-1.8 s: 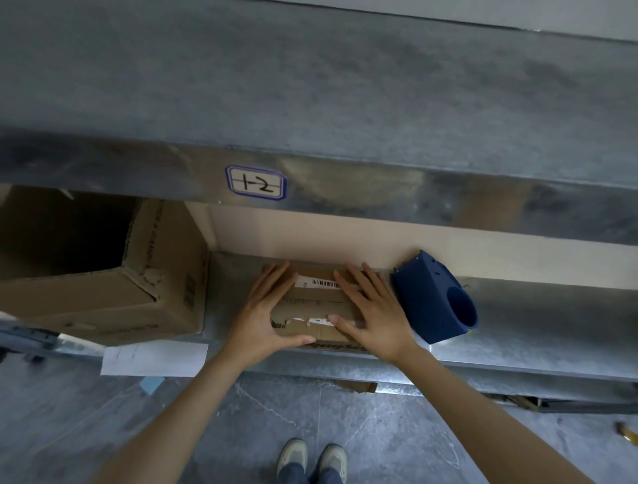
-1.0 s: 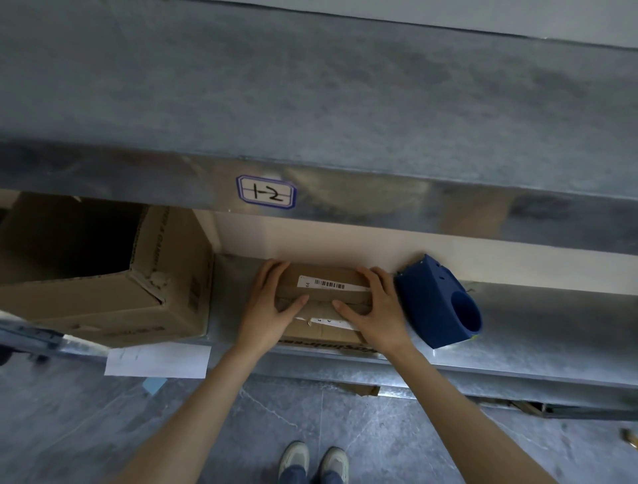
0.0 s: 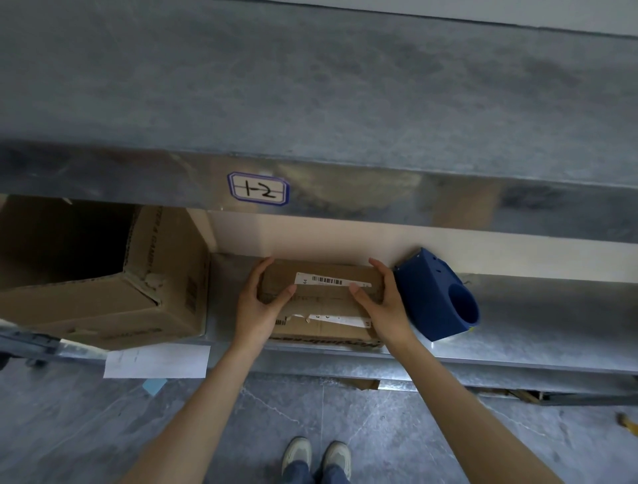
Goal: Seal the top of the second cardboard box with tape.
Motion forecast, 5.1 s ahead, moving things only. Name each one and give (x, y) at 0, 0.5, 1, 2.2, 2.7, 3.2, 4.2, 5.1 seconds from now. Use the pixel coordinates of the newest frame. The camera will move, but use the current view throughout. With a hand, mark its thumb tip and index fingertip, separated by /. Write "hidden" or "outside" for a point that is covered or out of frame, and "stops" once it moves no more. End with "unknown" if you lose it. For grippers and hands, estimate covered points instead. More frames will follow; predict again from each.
small cardboard box with white labels: (321, 303) (323, 304) (320, 322) (356, 364) (406, 388) (414, 399) (429, 432) (429, 432)
blue tape dispenser: (436, 295) (436, 295) (436, 295) (430, 297) (434, 292) (441, 286) (413, 346) (419, 348)
left hand: (293, 286)/(277, 257) (286, 282)/(271, 256) (298, 318)/(266, 281) (337, 302)/(306, 267) (347, 329)/(311, 299) (354, 337)/(321, 306) (343, 345)/(356, 329) (341, 345)/(353, 300)
right hand: (351, 285)/(369, 260) (355, 283)/(367, 264) (353, 285)/(367, 263) (429, 299)/(432, 263) (424, 313)/(419, 271) (426, 298)/(418, 257) (418, 368)/(386, 349) (427, 371)/(397, 349)

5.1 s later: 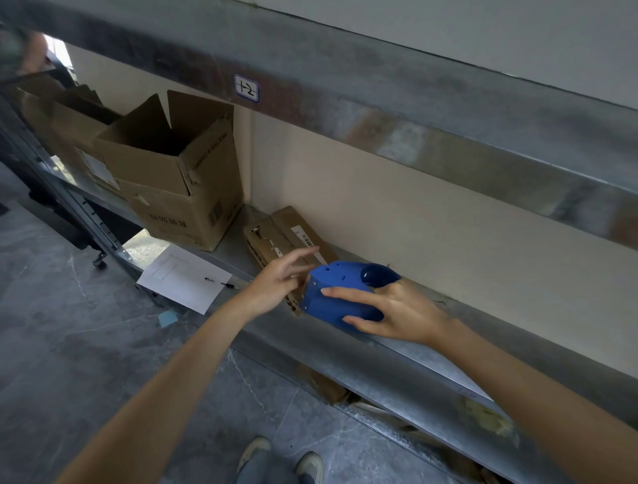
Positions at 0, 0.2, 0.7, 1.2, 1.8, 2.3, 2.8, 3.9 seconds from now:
small cardboard box with white labels: (287, 247) (287, 247) (287, 247) (287, 247) (290, 265) (290, 258) (292, 254) (284, 258)
blue tape dispenser: (350, 294) (349, 299) (367, 294) (399, 311) (396, 316) (394, 314) (393, 311) (372, 306)
left hand: (298, 279)/(320, 250) (306, 280)/(325, 267) (280, 275)/(282, 270) (290, 307)/(293, 286) (291, 309)/(294, 288) (296, 304)/(295, 286) (285, 294)/(293, 277) (286, 316)/(281, 283)
right hand: (348, 311)/(328, 279) (346, 318)/(325, 286) (363, 308)/(343, 276) (392, 323)/(371, 291) (390, 326)/(368, 293) (389, 324)/(369, 291) (388, 323)/(370, 290) (370, 319)/(347, 291)

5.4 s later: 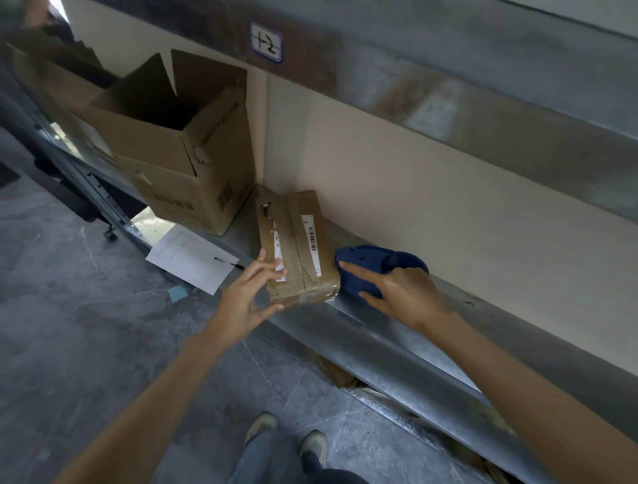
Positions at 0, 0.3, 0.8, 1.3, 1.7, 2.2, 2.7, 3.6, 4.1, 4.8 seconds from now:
blue tape dispenser: (380, 271) (373, 265) (386, 266) (384, 266) (395, 263) stops
left hand: (282, 308)/(284, 274) (283, 307)/(284, 276) (284, 307)/(285, 273) (285, 309)/(285, 271) (288, 307)/(285, 270) (291, 297)/(285, 272) (275, 287)/(282, 270) (271, 295)/(281, 266) (277, 290)/(281, 267) (292, 302)/(283, 263)
right hand: (367, 296)/(349, 261) (358, 285)/(343, 253) (375, 267)/(386, 231) (376, 273)/(392, 234) (327, 305)/(320, 259) (322, 289)/(320, 261) (325, 271)/(319, 260) (337, 277)/(324, 248) (325, 271)/(323, 252) (328, 293)/(321, 259)

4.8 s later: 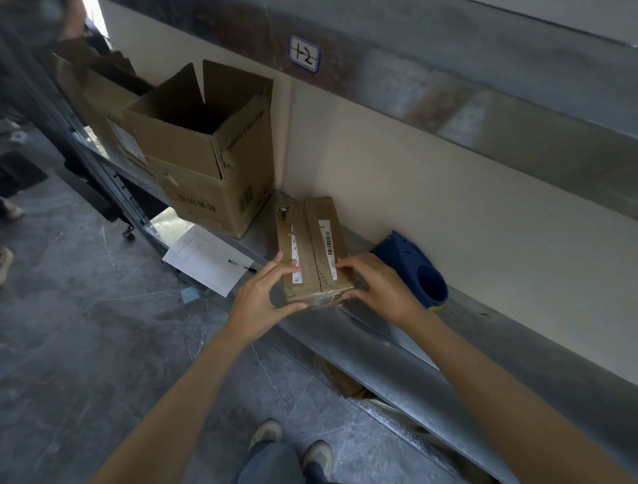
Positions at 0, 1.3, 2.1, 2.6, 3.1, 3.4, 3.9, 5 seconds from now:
small cardboard box with white labels: (314, 251) (310, 254) (311, 239) (288, 231) (275, 220) (274, 221) (306, 241) (340, 274)
left hand: (307, 305)/(299, 267) (310, 303)/(299, 269) (293, 271)/(287, 232) (280, 278)/(275, 240) (267, 294)/(271, 243) (266, 289)/(265, 253) (305, 306)/(291, 265) (300, 306)/(283, 267)
right hand: (342, 297)/(336, 264) (322, 296)/(331, 263) (337, 289)/(350, 265) (323, 287)/(339, 247) (337, 272)/(339, 245) (343, 257)/(345, 239) (331, 314)/(336, 260) (392, 284)/(406, 251)

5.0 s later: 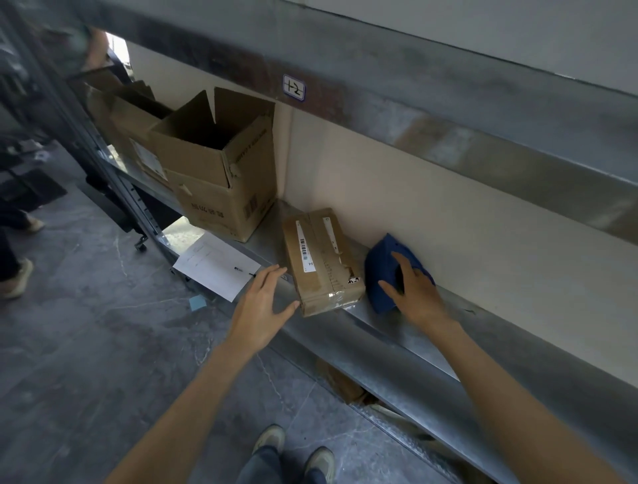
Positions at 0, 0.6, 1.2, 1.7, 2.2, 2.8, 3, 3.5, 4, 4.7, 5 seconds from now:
blue tape dispenser: (395, 272) (397, 273) (392, 262) (358, 295) (364, 306) (368, 319) (367, 322) (383, 324) (376, 328) (377, 324) (382, 326)
left hand: (298, 300)/(283, 265) (296, 299)/(288, 268) (305, 274)/(305, 250) (306, 283)/(323, 273) (308, 293)/(326, 281) (316, 303)/(329, 293) (310, 310)/(320, 299) (283, 307)/(291, 295) (294, 303)/(305, 280) (309, 305)/(309, 284) (310, 296)/(311, 277)
right hand: (382, 281)/(395, 252) (393, 288)/(389, 241) (379, 266)/(378, 229) (351, 315)/(329, 282) (357, 328)/(339, 295) (361, 340)/(341, 308) (364, 344)/(339, 311) (377, 344)/(355, 310) (366, 336)/(349, 301) (367, 333)/(352, 299) (372, 335)/(354, 302)

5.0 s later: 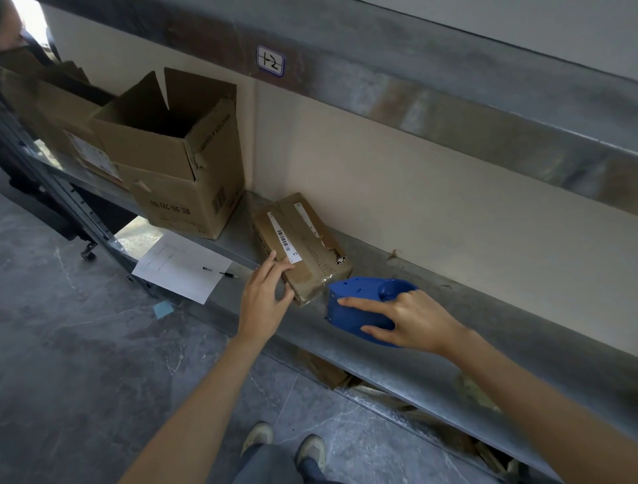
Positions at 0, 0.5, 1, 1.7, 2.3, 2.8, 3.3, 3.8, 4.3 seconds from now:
blue tape dispenser: (372, 310) (373, 307) (376, 302) (363, 298) (378, 274) (410, 266) (385, 264) (368, 256) (373, 258)
left hand: (293, 289)/(292, 269) (299, 300)/(294, 268) (294, 288)/(292, 270) (302, 302)/(289, 268) (293, 298)/(282, 266) stops
right hand: (363, 321)/(342, 290) (369, 323)/(346, 293) (366, 313)/(344, 282) (357, 310)/(333, 281) (375, 288)/(351, 264) (405, 274)/(385, 248) (377, 285)/(361, 253) (357, 279)/(344, 248) (361, 261)/(369, 226)

